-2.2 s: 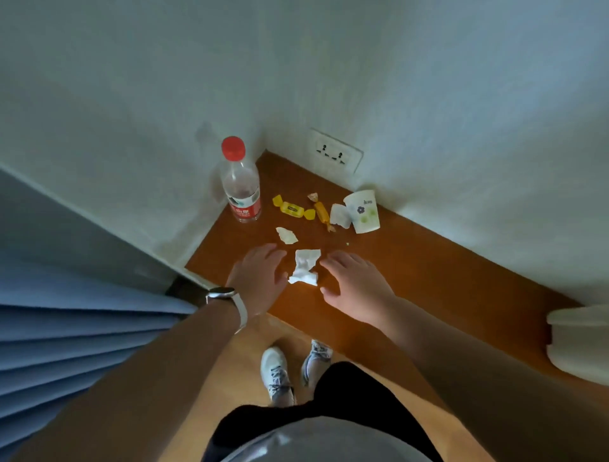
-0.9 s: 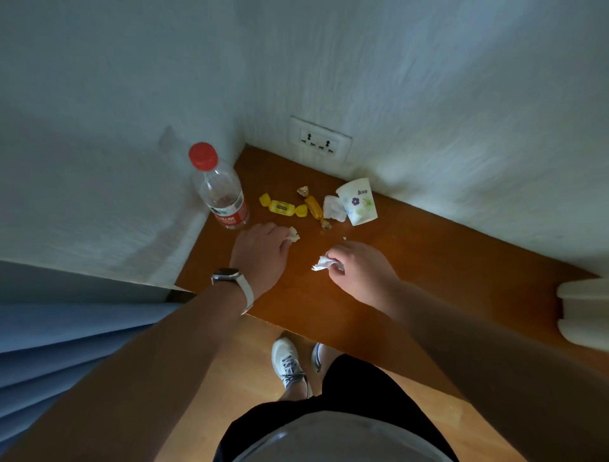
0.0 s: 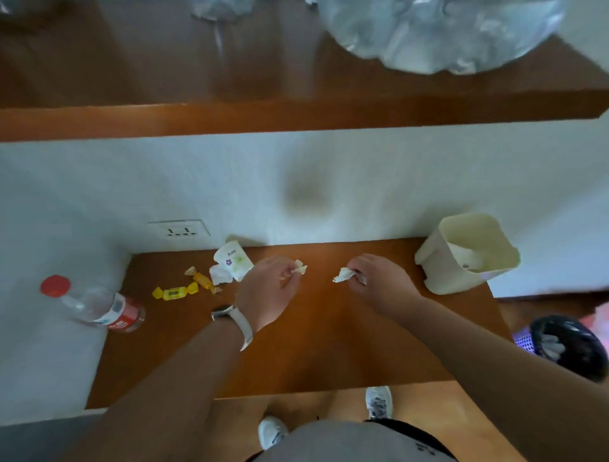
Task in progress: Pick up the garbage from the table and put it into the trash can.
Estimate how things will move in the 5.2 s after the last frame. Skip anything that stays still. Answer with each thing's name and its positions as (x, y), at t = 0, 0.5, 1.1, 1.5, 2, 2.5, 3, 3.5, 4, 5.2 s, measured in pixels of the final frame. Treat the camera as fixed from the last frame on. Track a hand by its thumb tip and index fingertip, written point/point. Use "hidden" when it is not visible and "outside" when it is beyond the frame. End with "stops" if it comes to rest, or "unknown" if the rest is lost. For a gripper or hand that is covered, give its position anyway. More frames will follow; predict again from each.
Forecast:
small cream paper scrap: (299, 268) (448, 231) hidden hidden hidden hidden hidden hidden hidden hidden
crumpled white tissue: (344, 275) (482, 235) hidden hidden hidden hidden hidden hidden hidden hidden
white paper cup with flower print: (234, 260) (234, 260) (234, 260) (234, 260) (234, 260) (234, 260) (234, 260) (237, 261) (248, 260) (488, 217)
orange candy wrapper: (203, 280) (203, 280) (203, 280) (203, 280) (203, 280) (203, 280) (203, 280) (211, 296) (214, 270) (435, 208)
left hand: (299, 272)/(298, 268) (442, 234)/(438, 235) (478, 231)/(478, 225) (432, 248)/(422, 237) (312, 277)/(305, 260) (192, 303)/(187, 285) (196, 288)/(201, 271) (200, 294)/(210, 279) (211, 274)/(208, 265) (440, 214)/(434, 214)
right hand: (351, 275)/(349, 276) (488, 239)/(487, 242) (511, 238)/(505, 228) (478, 244)/(463, 238) (367, 260)/(357, 246) (250, 287)/(253, 265) (235, 280)/(243, 255) (237, 279)/(246, 258) (248, 280)/(253, 256) (482, 241)/(497, 213)

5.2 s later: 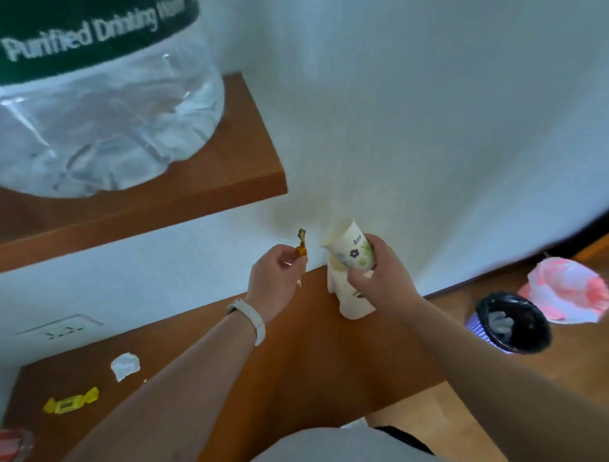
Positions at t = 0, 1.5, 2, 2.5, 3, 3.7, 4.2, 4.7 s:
yellow candy wrapper: (70, 403) (70, 403) (70, 403) (70, 403) (70, 403) (70, 403) (96, 416) (99, 397)
squarish white paper piece: (125, 366) (125, 366) (125, 366) (125, 366) (125, 366) (118, 371) (139, 389) (145, 389)
left hand: (305, 255)/(302, 255) (341, 261)/(340, 255) (305, 288)/(300, 271) (196, 351)/(191, 328) (61, 442)/(58, 417) (77, 427)/(75, 392) (78, 429)/(80, 416) (87, 409)/(88, 399)
right hand: (350, 271)/(359, 239) (380, 256)/(373, 229) (345, 266)/(338, 243) (243, 320)/(239, 297) (125, 402)/(139, 373) (111, 388)/(104, 368) (130, 386)/(128, 385) (140, 390)/(141, 395)

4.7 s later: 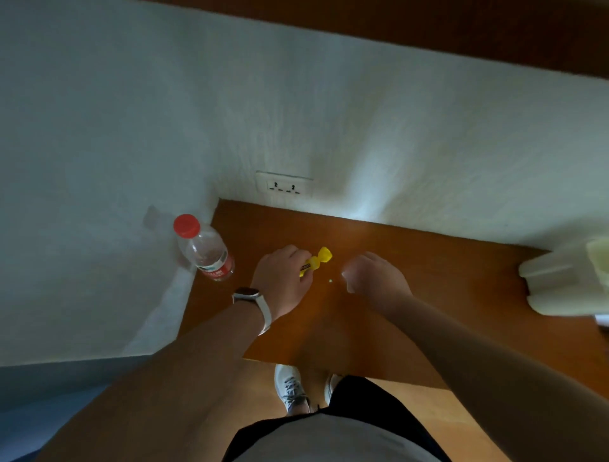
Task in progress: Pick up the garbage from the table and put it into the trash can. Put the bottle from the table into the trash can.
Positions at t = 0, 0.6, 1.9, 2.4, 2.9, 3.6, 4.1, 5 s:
yellow candy wrapper: (312, 263) (444, 258) outside outside stops
squarish white paper piece: (344, 275) (500, 287) outside hidden hidden hidden hidden hidden
plastic bottle with red cap: (206, 251) (206, 251) (206, 251) (206, 251) (206, 251) (206, 251) (206, 251) (223, 239)
left hand: (310, 269)/(309, 260) (452, 266)/(447, 259) outside outside (546, 289)/(524, 258) (281, 313)/(262, 290) (220, 276)/(173, 262) (235, 252)/(205, 235)
right hand: (353, 276)/(351, 280) (521, 286)/(517, 283) outside outside (606, 285)/(580, 266) (359, 287)/(346, 259) (251, 282)/(257, 259) (270, 248)/(273, 254)

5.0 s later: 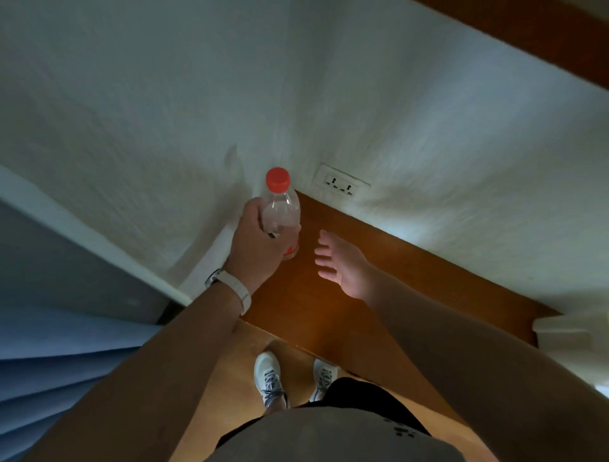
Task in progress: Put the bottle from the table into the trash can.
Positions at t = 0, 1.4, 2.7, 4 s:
plastic bottle with red cap: (281, 214) outside outside outside
left hand: (299, 226)/(276, 204) outside outside outside
right hand: (319, 234)/(316, 242) outside outside outside

